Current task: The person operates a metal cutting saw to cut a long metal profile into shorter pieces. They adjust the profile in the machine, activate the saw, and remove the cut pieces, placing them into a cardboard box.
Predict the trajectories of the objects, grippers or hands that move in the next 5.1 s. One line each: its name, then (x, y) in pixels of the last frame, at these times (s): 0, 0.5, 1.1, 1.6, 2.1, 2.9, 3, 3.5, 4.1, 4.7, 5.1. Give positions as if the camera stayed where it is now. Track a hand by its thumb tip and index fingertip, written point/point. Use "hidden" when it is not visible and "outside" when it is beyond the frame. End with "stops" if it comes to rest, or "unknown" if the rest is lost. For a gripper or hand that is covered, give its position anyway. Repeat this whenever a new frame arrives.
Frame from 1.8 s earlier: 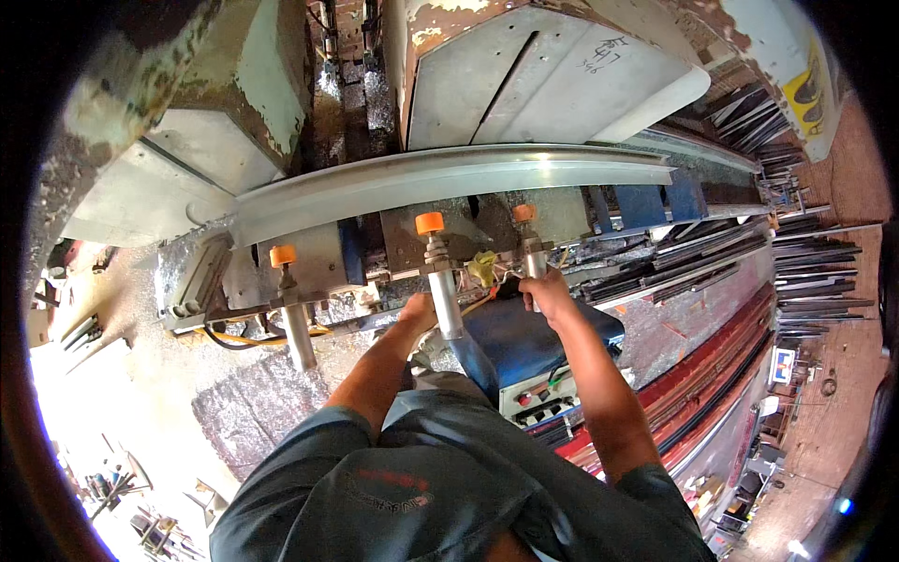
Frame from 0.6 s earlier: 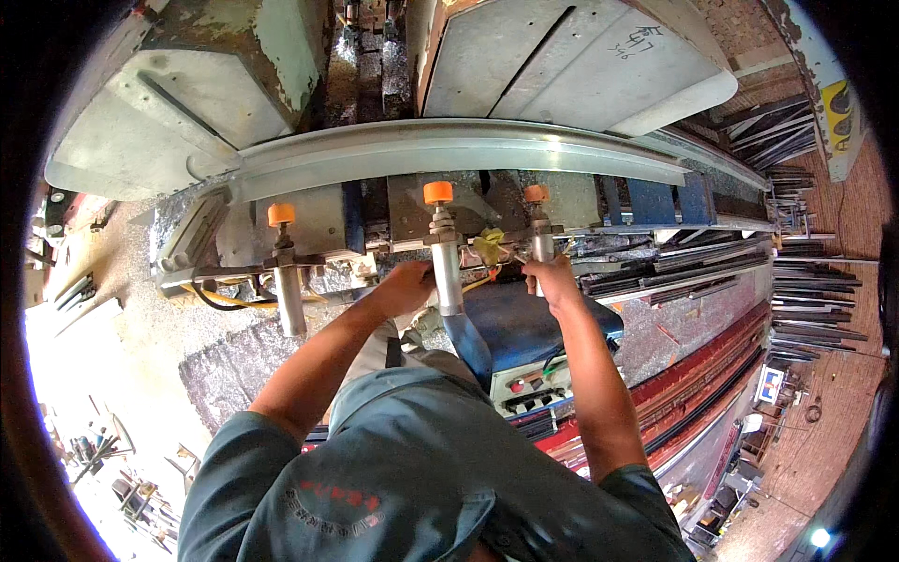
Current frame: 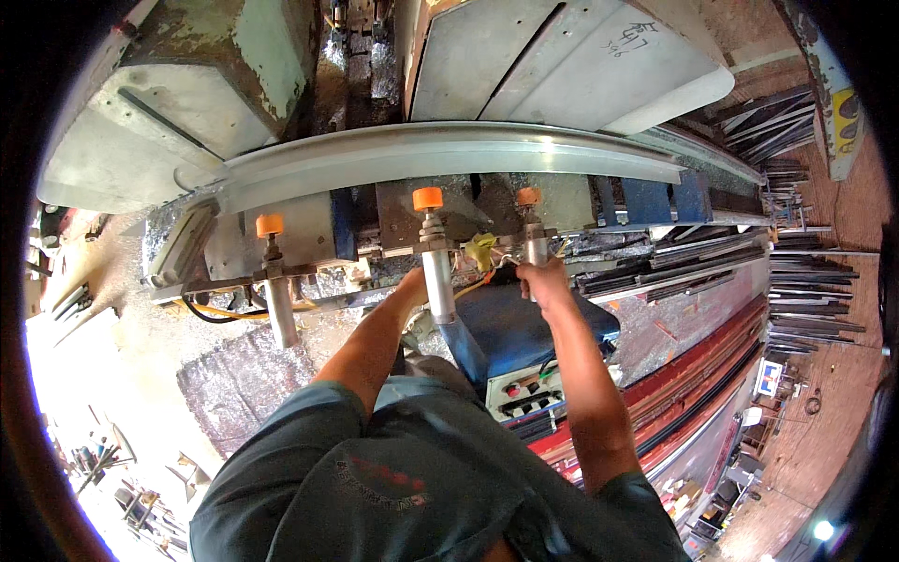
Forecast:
left hand: (442, 288)/(438, 280) (438, 288)/(433, 282) (434, 308)/(431, 292) (426, 290)/(428, 289) (419, 293)/(417, 298) (433, 289)/(433, 283) (430, 289)/(430, 284) (410, 289)/(405, 291) (412, 301)/(409, 299) (424, 295)/(428, 287) (417, 292)/(409, 297)
right hand: (519, 269)/(523, 268) (514, 273)/(519, 269) (527, 267)/(529, 272) (558, 291)/(548, 290) (495, 267)/(486, 267) (490, 262)/(486, 257) (488, 262)/(485, 259) (493, 260)/(484, 261) (493, 268)/(480, 266) (495, 257)/(487, 256) (503, 256)/(489, 256)

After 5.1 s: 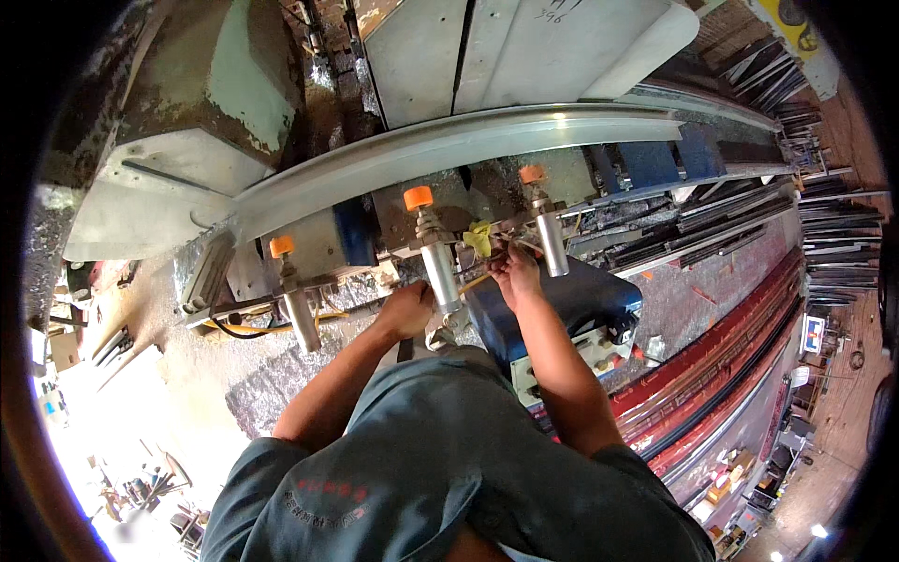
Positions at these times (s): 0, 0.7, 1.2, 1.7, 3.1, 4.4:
thin metal wrench: (466, 271) (465, 271) (460, 274) (455, 276) (406, 343) (341, 317)
left hand: (433, 287)/(428, 293) (448, 299)/(444, 291) (443, 304)/(446, 291) (434, 298)/(431, 290) (394, 353)/(380, 361) (272, 425)/(270, 426)
right hand: (513, 241)/(500, 243) (510, 243)/(499, 243) (508, 244)/(496, 246) (506, 238)/(493, 244) (431, 349)/(433, 338) (333, 320)/(333, 319)

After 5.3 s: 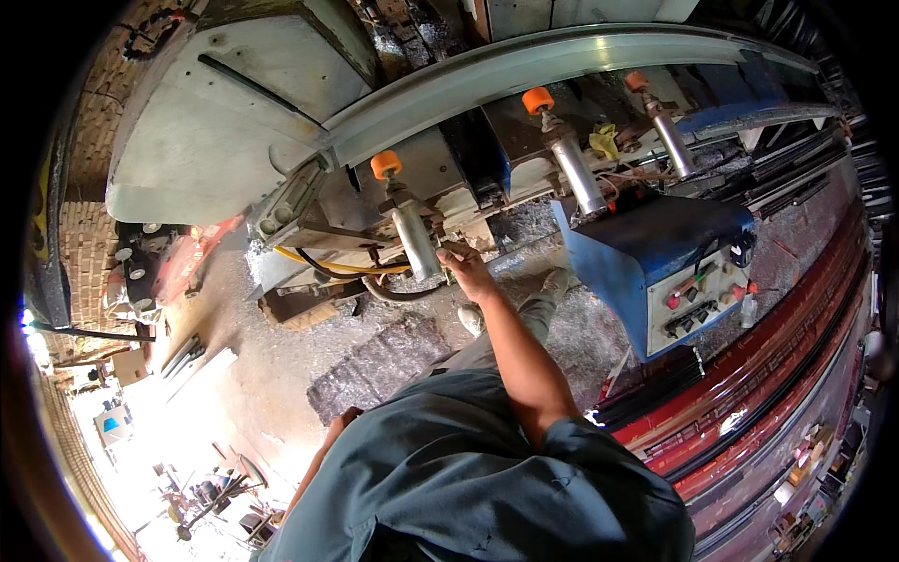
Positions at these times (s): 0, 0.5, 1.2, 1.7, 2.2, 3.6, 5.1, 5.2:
left hand: (367, 417)/(363, 414) (367, 409)/(363, 407) (400, 383)/(395, 381) (462, 189)/(428, 160) (453, 146)/(401, 124) (447, 147)/(402, 124) (441, 29)/(447, 63) (441, 29)/(445, 64)
right hand: (438, 252)/(432, 249) (431, 245)/(428, 234) (471, 201)/(472, 194) (414, 117)/(414, 77) (415, 114)/(412, 82) (393, 120)/(402, 92) (464, 93)/(454, 59) (462, 94)/(455, 61)

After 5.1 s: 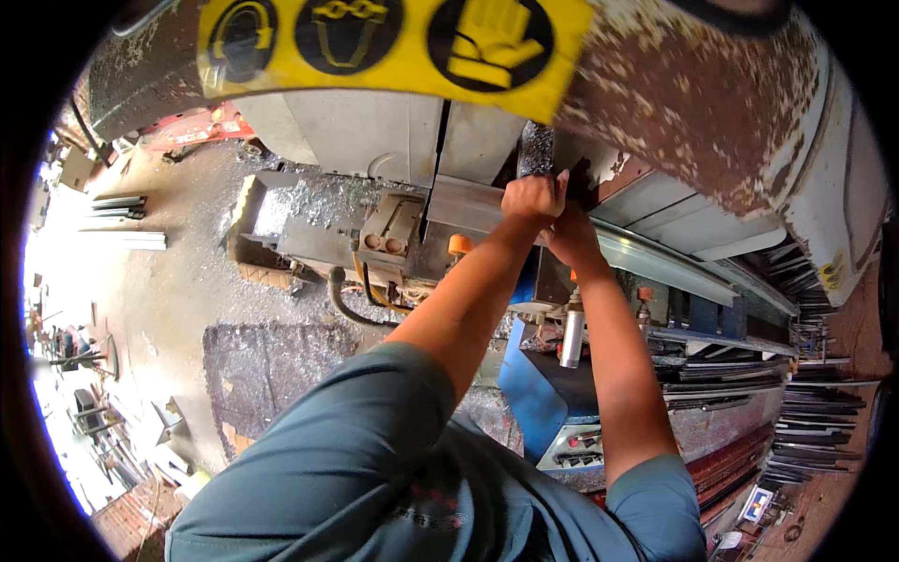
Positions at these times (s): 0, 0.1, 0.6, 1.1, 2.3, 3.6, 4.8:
left hand: (565, 176)/(544, 196) (564, 176)/(542, 196) (547, 170)/(521, 182) (554, 167)/(524, 166) (526, 162)/(497, 170) (554, 172)/(535, 182) (599, 265)/(598, 259)
right hand: (536, 224)/(548, 194) (535, 224)/(548, 196) (613, 379)/(623, 367) (606, 469)/(611, 467) (605, 436)/(620, 431) (544, 475)/(549, 473) (542, 473)/(546, 469)

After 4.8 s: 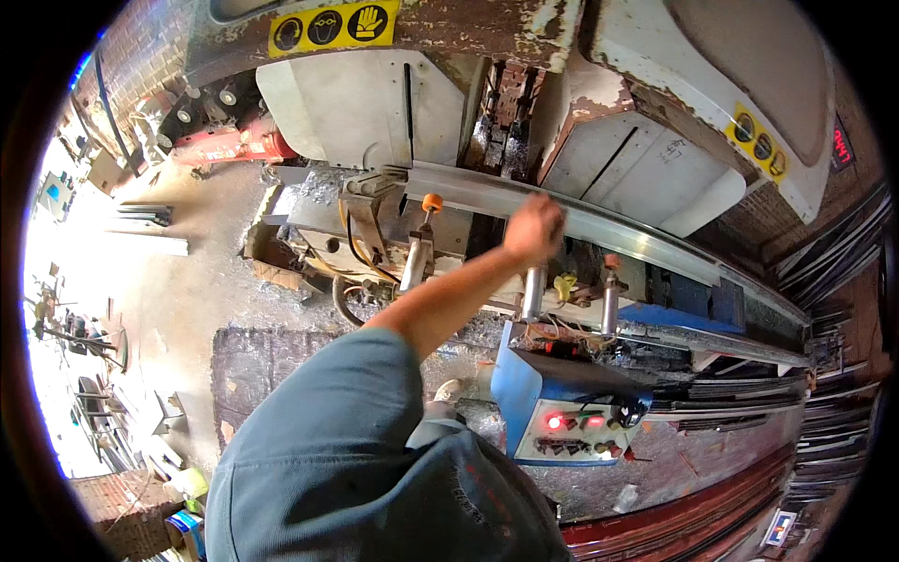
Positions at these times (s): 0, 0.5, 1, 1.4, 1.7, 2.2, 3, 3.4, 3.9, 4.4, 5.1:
left hand: (554, 227)/(551, 221) (309, 416)/(304, 413) (339, 358)/(329, 344) (324, 270)/(318, 258) (314, 272)/(312, 248) (320, 262)/(320, 249) (317, 263)/(317, 251) (325, 282)/(324, 271) (344, 403)/(345, 402) (418, 399)/(413, 385) (570, 355)/(551, 347)
right hand: (530, 475)/(534, 472) (534, 477)/(538, 471) (528, 485)/(533, 481) (493, 497)/(498, 494) (462, 510)/(466, 505) (435, 521)/(438, 519) (424, 514)/(431, 512) (419, 518)/(427, 516) (428, 525)/(434, 517) outside/(462, 559) (527, 560)/(524, 558)

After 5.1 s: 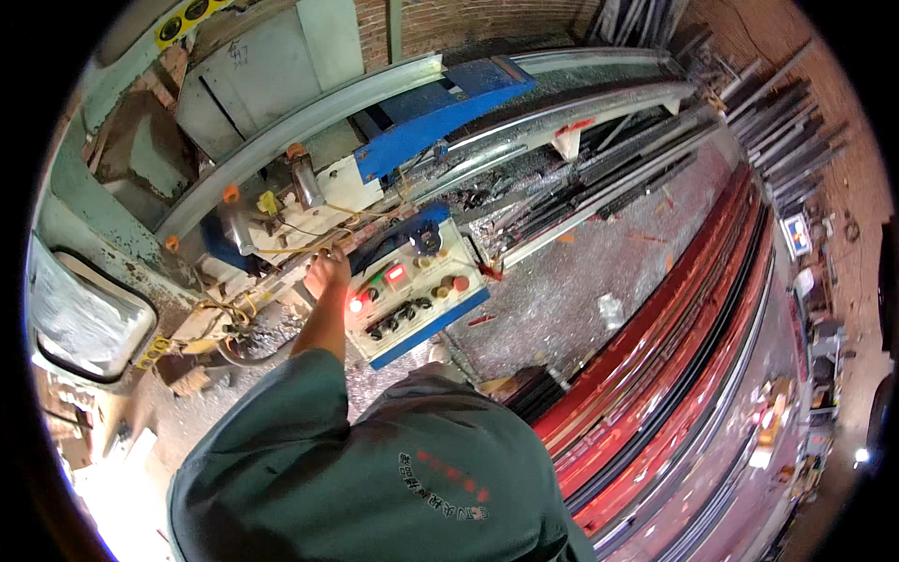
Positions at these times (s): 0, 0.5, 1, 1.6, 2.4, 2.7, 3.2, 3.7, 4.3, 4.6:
left hand: (335, 243)/(325, 251) (333, 257)/(321, 258) (378, 338)/(361, 343) (309, 273)/(294, 288) (311, 270)/(307, 283) stops
right hand: (530, 439)/(527, 439) (551, 354)/(549, 357) (559, 275)/(559, 280) (585, 249)/(590, 251) (478, 70)/(483, 69) (474, 70)/(478, 67) (474, 71)/(478, 68) (479, 73)/(479, 67) stops

